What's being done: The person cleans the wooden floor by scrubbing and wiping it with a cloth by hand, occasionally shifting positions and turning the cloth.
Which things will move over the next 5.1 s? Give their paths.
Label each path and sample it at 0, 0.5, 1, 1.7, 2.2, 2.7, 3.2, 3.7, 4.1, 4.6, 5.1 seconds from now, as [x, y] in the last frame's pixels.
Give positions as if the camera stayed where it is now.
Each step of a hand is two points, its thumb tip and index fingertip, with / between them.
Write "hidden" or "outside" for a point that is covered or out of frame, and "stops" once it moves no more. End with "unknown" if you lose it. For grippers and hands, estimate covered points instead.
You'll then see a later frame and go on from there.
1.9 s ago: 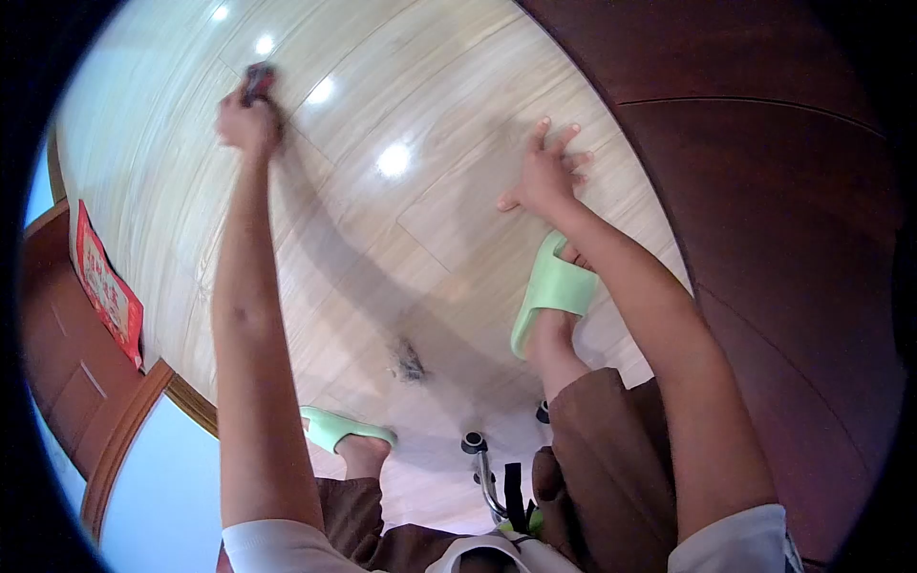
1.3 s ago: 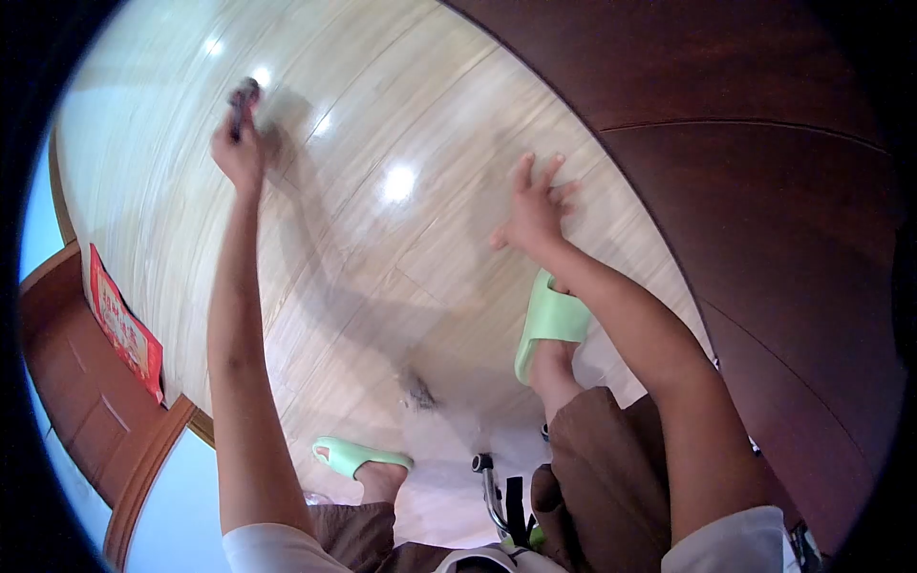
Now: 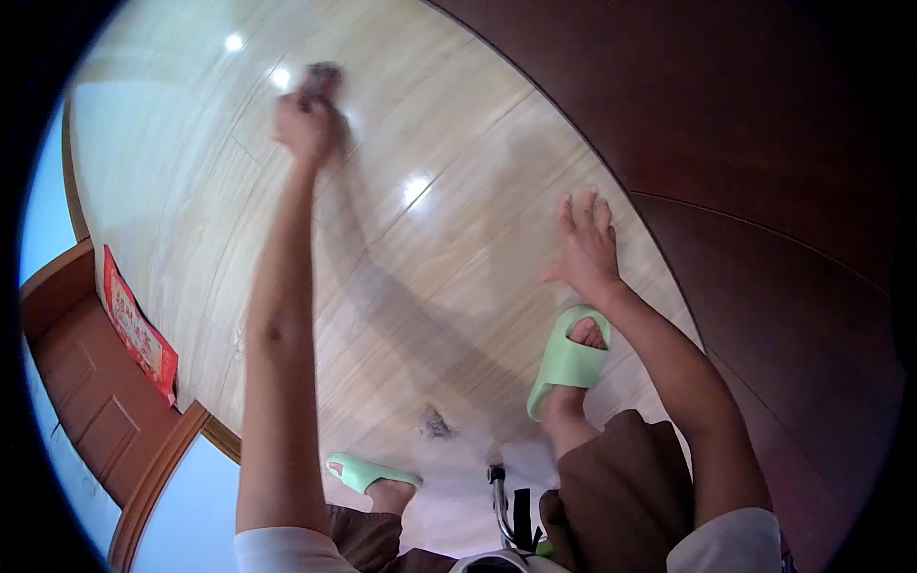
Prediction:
red and gray cloth: [319, 83] [472, 266] [438, 84] [363, 119] [513, 233] [497, 189] [548, 259] [571, 258] [538, 322] [643, 283] [426, 408]
left hand: [311, 100]/[306, 89] [476, 266]/[480, 237] [343, 271]/[319, 251] [340, 273]/[316, 253] [344, 276]/[320, 258] [334, 270]/[313, 254] [327, 263]/[302, 245] [353, 399]/[324, 383] [363, 395]/[325, 374] [358, 395]/[323, 378] [365, 398]/[327, 377]
right hand: [552, 272]/[568, 196] [498, 282]/[476, 235] [470, 81]/[439, 72] [386, 114]/[363, 112] [540, 256]/[521, 234] [522, 195]/[503, 180] [561, 278]/[559, 258] [594, 269]/[576, 247] [544, 327]/[540, 318] [650, 291]/[655, 275] [440, 413]/[438, 401]

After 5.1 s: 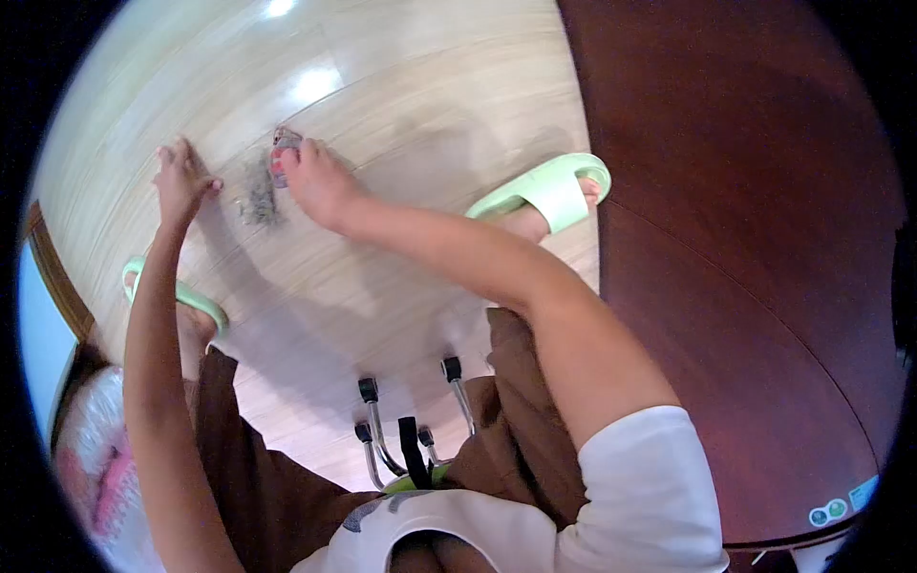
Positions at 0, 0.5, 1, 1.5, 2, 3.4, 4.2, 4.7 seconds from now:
red and gray cloth: [285, 155] [333, 49] [287, 51] [268, 112] [221, 204] [218, 119] [368, 42] [244, 259]
clump of dust and hair: [259, 193] [259, 193] [259, 193] [259, 193] [253, 237] [258, 222] [258, 222] [263, 282]
left hand: [210, 182]/[183, 135] [213, 179]/[183, 134] [194, 200]/[188, 149] [195, 205]/[192, 170] [191, 223]/[191, 219] [194, 273]/[183, 238] [193, 254]/[189, 209] [187, 249]/[184, 208]
right hand: [300, 165]/[303, 152] [346, 59]/[333, 46] [306, 48]/[287, 45] [297, 110]/[273, 100] [238, 205]/[227, 211] [247, 116]/[216, 125] [385, 54]/[364, 37] [264, 249]/[242, 260]

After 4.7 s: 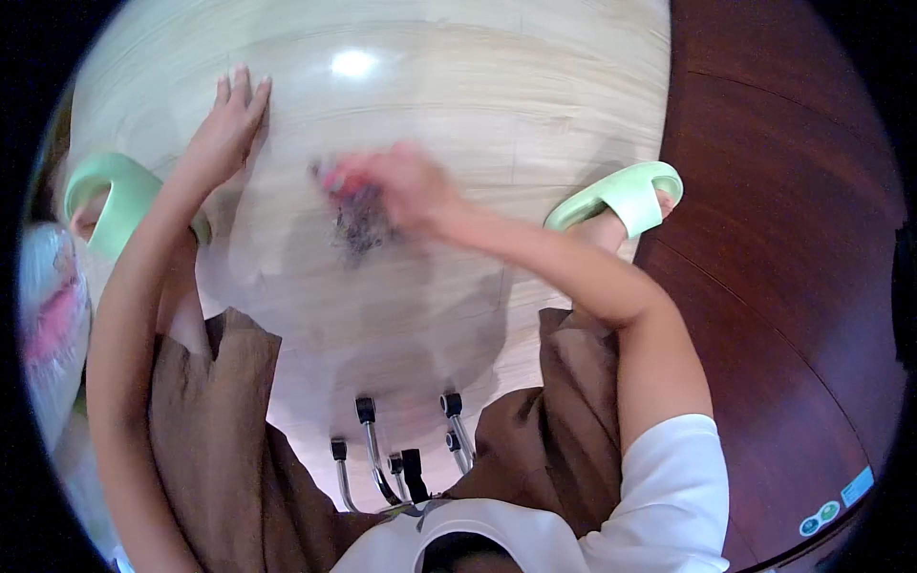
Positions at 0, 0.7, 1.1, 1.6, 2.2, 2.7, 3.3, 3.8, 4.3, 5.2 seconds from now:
red and gray cloth: [344, 180] [305, 206] [368, 196] outside outside [567, 561] [484, 193] [614, 220] [585, 229] [580, 317]
clump of dust and hair: [361, 226] [351, 237] [364, 194] stops
left hand: [228, 135]/[264, 76] [233, 135]/[254, 96] [202, 241]/[215, 220] outside outside outside/[464, 551] [367, 246]/[366, 258] [385, 267]/[399, 255] [408, 285]/[428, 276] [387, 311]/[423, 297]
right hand: [381, 184]/[342, 181] [337, 206]/[300, 206] [389, 196]/[373, 169] outside outside [591, 560]/[601, 563] [490, 202]/[491, 172] [612, 227]/[621, 215] [574, 251]/[591, 231] [571, 324]/[586, 318]

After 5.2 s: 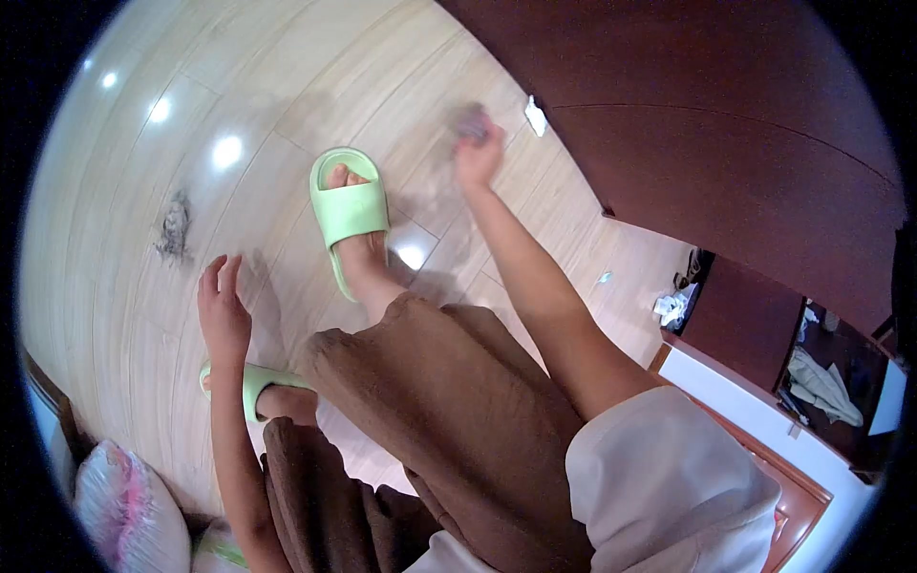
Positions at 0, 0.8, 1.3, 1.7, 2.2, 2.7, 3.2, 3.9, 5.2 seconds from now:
red and gray cloth: [471, 123] [550, 177] [594, 215] [515, 97] [523, 119] [501, 96] [571, 165] [510, 117] outside
crumpled white paper: [536, 116] [536, 116] [536, 116] [488, 86] [267, 139] stops
left hand: [227, 292]/[236, 256] [285, 261]/[271, 194] [290, 259]/[273, 189] [284, 259]/[268, 192] [286, 258]/[269, 191] [286, 255]/[270, 189] [283, 257]/[271, 190] [286, 253]/[270, 187] [248, 200]/[227, 165]
right hand: [469, 138]/[480, 118] [545, 190]/[555, 178] [599, 216]/[593, 221] [514, 90]/[509, 88] [515, 135]/[524, 117] [485, 106]/[495, 92] [560, 166]/[572, 157] [509, 124]/[516, 115] outside

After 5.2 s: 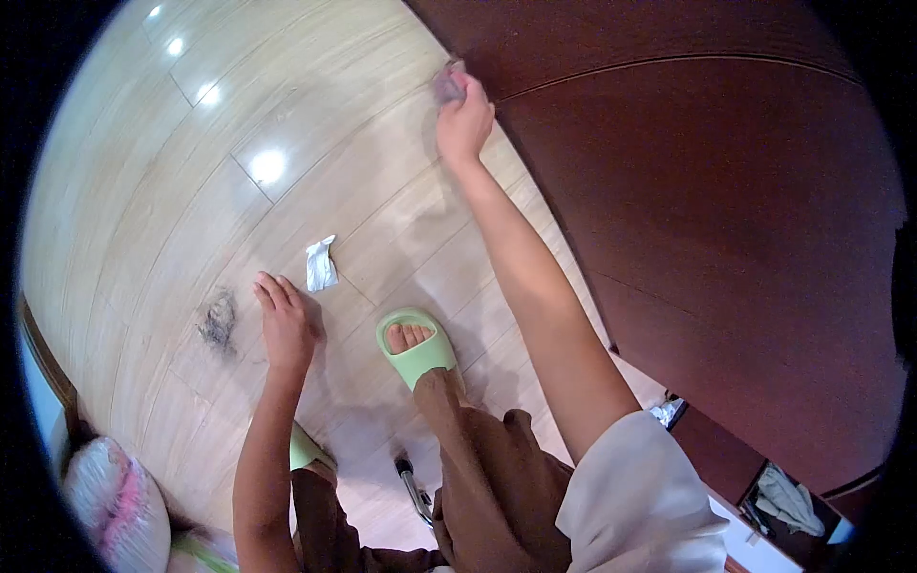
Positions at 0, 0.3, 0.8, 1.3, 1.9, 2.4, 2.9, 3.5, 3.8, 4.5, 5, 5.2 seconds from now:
red and gray cloth: [450, 83] [377, 103] [308, 88] [373, 1] [275, 159] [252, 218] [426, 189] [505, 265] [397, 276] [529, 201] [387, 115] [432, 85]
left hand: [295, 318]/[278, 279] [295, 313]/[278, 277] [294, 311]/[276, 276] [288, 308]/[275, 278] [291, 305]/[276, 279] [299, 314]/[284, 282] [245, 366]/[241, 366] [248, 411]/[248, 387] [240, 422]/[239, 400] [216, 399]/[211, 383] [205, 390]/[169, 368] [208, 390]/[169, 367]
right hand: [455, 105]/[456, 83] [400, 112]/[379, 97] [327, 100]/[308, 89] [380, 11]/outside [303, 172]/[277, 149] [275, 231]/[248, 215] [432, 208]/[425, 181] [504, 280]/[509, 259] [404, 290]/[399, 276] [517, 195]/[528, 182] [401, 132]/[396, 103] [426, 99]/[429, 74]

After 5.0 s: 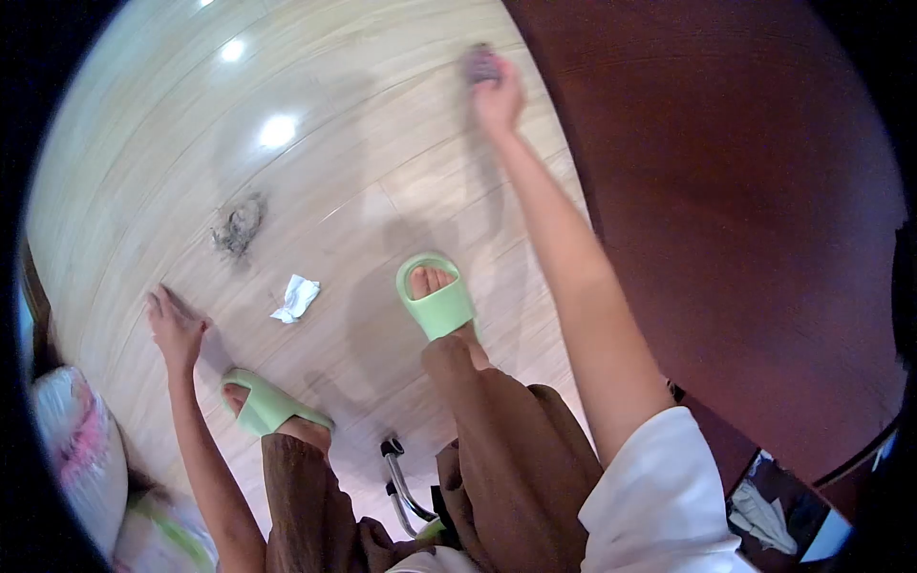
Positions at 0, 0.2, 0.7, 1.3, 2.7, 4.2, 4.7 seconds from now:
red and gray cloth: [481, 66] [512, 59] [207, 189] [315, 127] [389, 149] [152, 241] [143, 178]
clump of dust and hair: [239, 226] [239, 226] [241, 236] [265, 284] stops
left hand: [195, 320]/[160, 283] [198, 321]/[160, 282] [198, 320]/[159, 279] [197, 304]/[162, 267] [193, 404]/[190, 386] [155, 394]/[153, 382] [145, 400]/[142, 388]
right hand: [490, 83]/[492, 58] [505, 68]/[511, 49] [230, 195]/[207, 190] [332, 141]/[308, 126] [391, 163]/[394, 140] [173, 242]/[155, 245] [160, 186]/[140, 180]

